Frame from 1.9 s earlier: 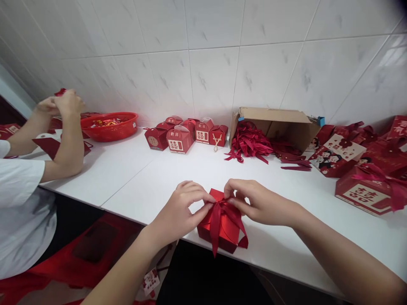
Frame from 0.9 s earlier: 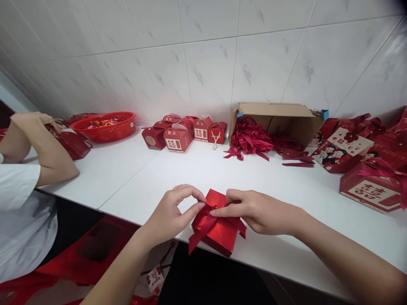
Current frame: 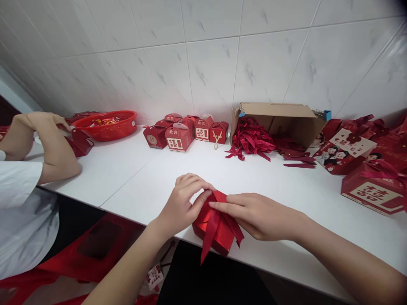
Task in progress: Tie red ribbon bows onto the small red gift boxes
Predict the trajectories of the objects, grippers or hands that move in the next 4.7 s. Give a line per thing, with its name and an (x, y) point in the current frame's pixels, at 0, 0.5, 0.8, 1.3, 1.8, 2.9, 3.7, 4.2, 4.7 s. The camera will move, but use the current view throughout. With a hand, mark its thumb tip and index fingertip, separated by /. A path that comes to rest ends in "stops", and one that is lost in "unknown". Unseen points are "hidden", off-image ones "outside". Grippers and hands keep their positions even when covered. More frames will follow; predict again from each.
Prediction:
small shiny red gift box: (215, 226) (215, 226) (214, 226) (216, 224) (217, 226) (218, 224) (220, 223) (220, 220) (218, 218)
red satin ribbon bow: (216, 211) (217, 211) (217, 211) (219, 210) (221, 209) (223, 209) (227, 206) (227, 204) (225, 199)
left hand: (208, 191)/(214, 194) (211, 192)/(213, 197) (209, 194)/(212, 196) (219, 202)/(221, 207) (223, 209)/(224, 209) (223, 209)/(221, 213) (223, 210)/(219, 214) (224, 208)/(219, 211) (223, 205)/(219, 208)
right hand: (236, 217)/(210, 208) (237, 219)/(211, 217) (234, 219)/(211, 220) (240, 212)/(214, 219) (237, 204)/(223, 204) (240, 192)/(235, 192) (236, 209)/(250, 217) (249, 208)/(263, 213) (224, 224)/(232, 216)

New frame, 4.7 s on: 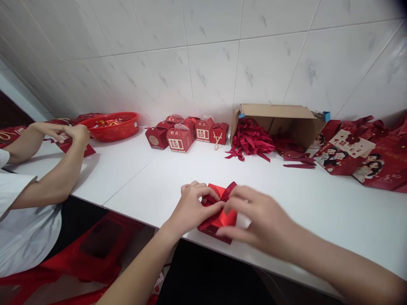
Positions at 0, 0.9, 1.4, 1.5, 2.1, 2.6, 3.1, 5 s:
small shiny red gift box: (217, 216) (219, 210) (217, 220) (216, 219) (218, 221) (217, 217) (218, 217) (398, 190)
left hand: (222, 203)/(219, 206) (225, 204)/(220, 207) (220, 209)/(217, 200) (219, 208)/(218, 197) (221, 199)/(217, 195) (220, 200)/(217, 202) (221, 204)/(220, 206) (186, 197)/(186, 189)
right hand: (222, 221)/(231, 213) (211, 248)/(211, 257) (227, 201)/(234, 193) (227, 200)/(233, 200) (228, 197)/(236, 201) (231, 194)/(237, 198) (232, 189)/(238, 193) (328, 142)/(326, 144)

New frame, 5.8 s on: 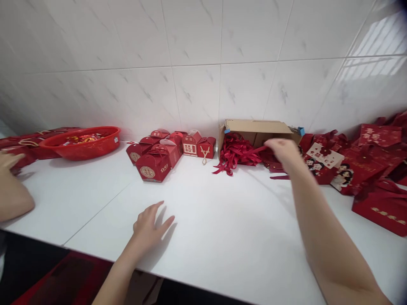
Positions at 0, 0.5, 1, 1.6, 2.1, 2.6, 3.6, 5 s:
red gift box with cord handle: (155, 164) (172, 183) (195, 208) (210, 234) (211, 236) (212, 236) (207, 243) (218, 245)
long red satin ribbon: (259, 150) (276, 166) (322, 209) (278, 227) (265, 245) (266, 246) hidden (191, 229)

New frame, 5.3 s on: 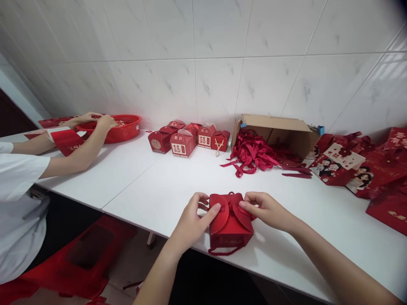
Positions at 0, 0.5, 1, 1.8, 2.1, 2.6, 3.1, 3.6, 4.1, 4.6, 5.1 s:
long red satin ribbon: (229, 206) (228, 211) (227, 210) (225, 208) (225, 207) (223, 204) (224, 201) (230, 202) (232, 205) (239, 163) (240, 177)
left hand: (216, 203)/(212, 203) (212, 205)/(193, 217) (209, 206)/(192, 221) (206, 208)/(198, 224) (206, 207)/(203, 218) (203, 234)/(208, 235) (159, 184)/(169, 180) (191, 141)/(190, 145) (222, 133)/(220, 133) (252, 157)/(245, 162) (232, 161)/(231, 155)
right hand: (239, 202)/(251, 212) (244, 205)/(259, 206) (243, 204)/(256, 204) (242, 202)/(253, 205) (242, 201)/(252, 208) (252, 229)/(258, 244) (290, 183)/(281, 183) (286, 132)/(278, 132) (275, 119)/(259, 131) (248, 155)/(241, 153) (250, 166)/(234, 173)

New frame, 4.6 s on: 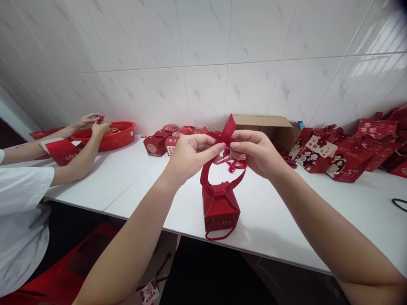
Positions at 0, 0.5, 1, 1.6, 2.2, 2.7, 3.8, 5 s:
red gift box with cord handle: (220, 209) (220, 209) (220, 209) (221, 207) (220, 205) (222, 205) (227, 205) (224, 207)
long red satin ribbon: (221, 152) (224, 164) (220, 189) (220, 195) (219, 195) (221, 195) (237, 185) (217, 193)
left hand: (231, 146)/(227, 152) (217, 151)/(216, 147) (161, 184)/(158, 177) (211, 197)/(212, 191) (213, 195)/(202, 188) (218, 199)/(217, 198) (233, 200)/(223, 188) (214, 194)/(201, 204)
right hand: (227, 145)/(223, 144) (231, 155)/(220, 162) (280, 175)/(279, 178) (227, 207)/(217, 180) (227, 193)/(221, 173) (231, 195)/(242, 204) (248, 178)/(252, 188) (225, 189)/(223, 192)

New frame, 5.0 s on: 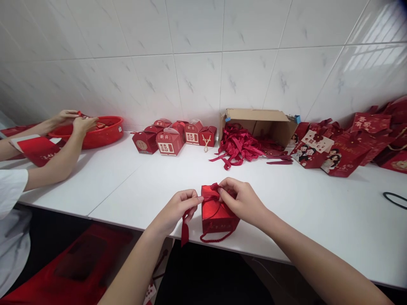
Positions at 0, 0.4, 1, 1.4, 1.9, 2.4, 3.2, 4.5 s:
red gift box with cord handle: (219, 211) (219, 211) (218, 212) (217, 214) (215, 214) (215, 215) (211, 217) (211, 218)
long red satin ribbon: (211, 196) (208, 195) (221, 180) (216, 189) (213, 192) (213, 192) (213, 200) (208, 206)
left hand: (207, 197)/(193, 208) (190, 200)/(188, 205) (218, 163)/(222, 160) (211, 193)/(208, 196) (211, 196)/(207, 193) (208, 194)/(207, 192) (208, 196)/(211, 196) (200, 192)/(202, 196)
right hand: (219, 191)/(217, 194) (219, 191)/(216, 194) (217, 196)/(219, 206) (217, 191)/(218, 195) (216, 194)/(213, 191) (216, 195)/(214, 197) (223, 200)/(214, 197) (227, 205)/(205, 208)

